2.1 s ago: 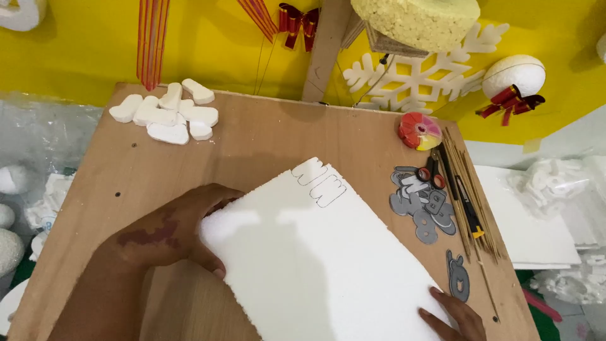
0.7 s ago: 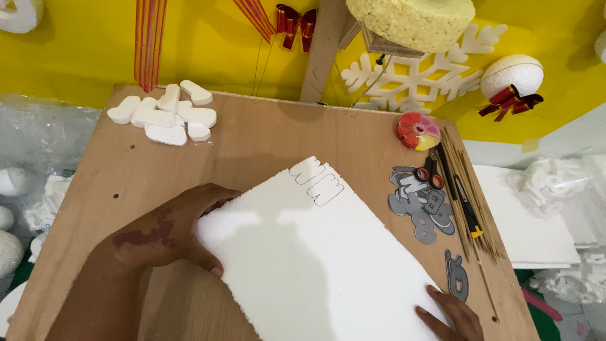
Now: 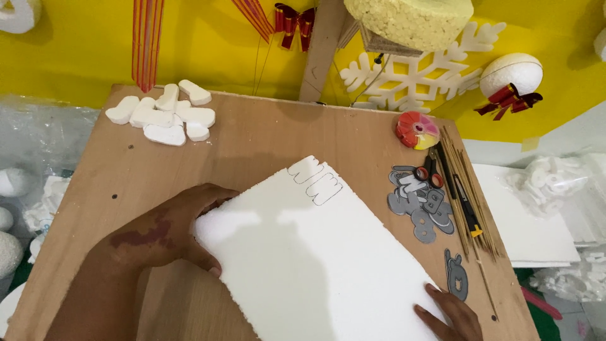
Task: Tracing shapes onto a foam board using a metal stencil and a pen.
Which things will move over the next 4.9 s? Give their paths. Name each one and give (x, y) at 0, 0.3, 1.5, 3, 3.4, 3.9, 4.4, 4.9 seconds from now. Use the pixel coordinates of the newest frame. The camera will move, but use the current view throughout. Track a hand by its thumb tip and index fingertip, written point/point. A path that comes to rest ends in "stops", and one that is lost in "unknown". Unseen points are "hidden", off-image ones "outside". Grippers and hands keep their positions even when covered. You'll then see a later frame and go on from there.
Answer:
left hand: (224, 277)/(246, 202) (224, 277)/(245, 203) (224, 274)/(244, 201) (221, 269)/(239, 197) (222, 272)/(243, 200) (220, 271)/(240, 200) (217, 272)/(236, 202) (217, 274)/(233, 201)
right hand: (421, 323)/(425, 287) (421, 326)/(423, 289) (417, 308)/(428, 281) (418, 318)/(422, 282) outside/(411, 299) outside/(408, 300) outside/(408, 300) outside/(409, 301)

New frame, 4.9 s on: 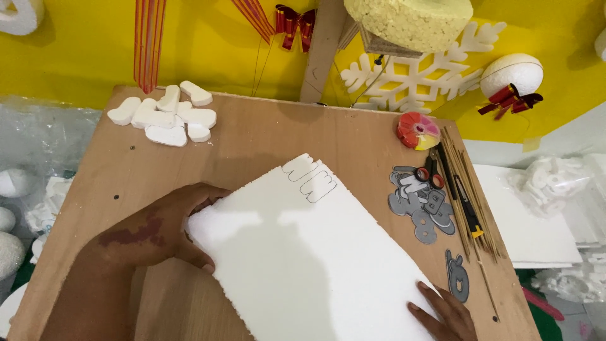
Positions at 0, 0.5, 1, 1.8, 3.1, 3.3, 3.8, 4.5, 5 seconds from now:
white foam board with traced letters: (316, 267) (316, 268) (315, 268) (286, 281) (254, 293) (249, 293) (276, 291) (274, 285) (275, 286)
gray metal letter stencil: (457, 278) (457, 278) (457, 278) (457, 278) (457, 278) (457, 278) (457, 278) (453, 238) (450, 238)
small white foam offcut: hidden hidden hidden (293, 174) (276, 173) (328, 178) (445, 190) (432, 183) (432, 183)
left hand: (218, 273)/(234, 202) (215, 274)/(231, 201) (215, 275)/(230, 203) (212, 259)/(210, 224) (182, 276)/(185, 224) (177, 277)/(183, 232) (195, 274)/(201, 233) (189, 268)/(194, 232) (188, 270)/(195, 227)
right hand: outside/(409, 301) outside/(408, 300) outside/(408, 301) outside/(397, 316) (269, 178)/(270, 163) (288, 245)/(276, 237) (452, 195)/(454, 176) (434, 270)/(423, 251) (396, 340)/(404, 274)

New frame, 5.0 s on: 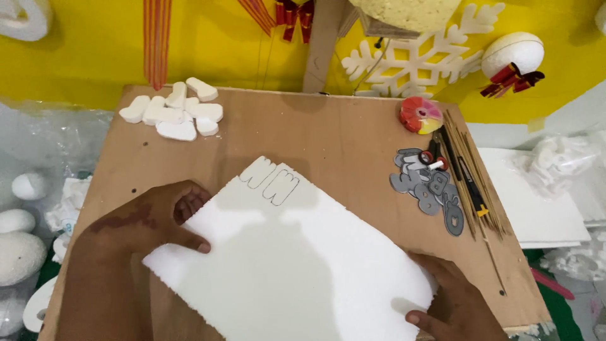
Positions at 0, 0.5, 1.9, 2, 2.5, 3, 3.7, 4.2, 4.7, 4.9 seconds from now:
white foam board with traced letters: (289, 265) (290, 270) (320, 257) (321, 255) (317, 248) (314, 248) stops
left hand: (208, 252)/(211, 214) (209, 244)/(214, 192) (251, 225)/(239, 167) (250, 223)/(241, 164) (245, 209)/(230, 166) (245, 220)/(230, 163) stops
right hand: (406, 311)/(412, 251) (419, 305)/(412, 272) (359, 202)/(358, 161) (358, 205)/(358, 165) (359, 197)/(362, 169) stops

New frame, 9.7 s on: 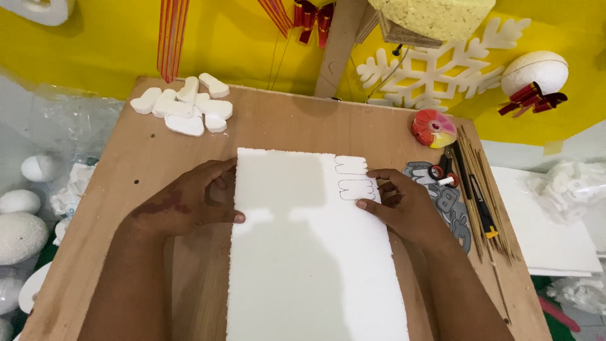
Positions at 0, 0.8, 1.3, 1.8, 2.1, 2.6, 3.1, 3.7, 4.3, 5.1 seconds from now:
left hand: (258, 218)/(246, 158) (252, 228)/(241, 165) (250, 226)/(241, 163) (249, 222)/(240, 161) (249, 224)/(238, 163) (250, 220)/(240, 161) (251, 225)/(241, 167) stops

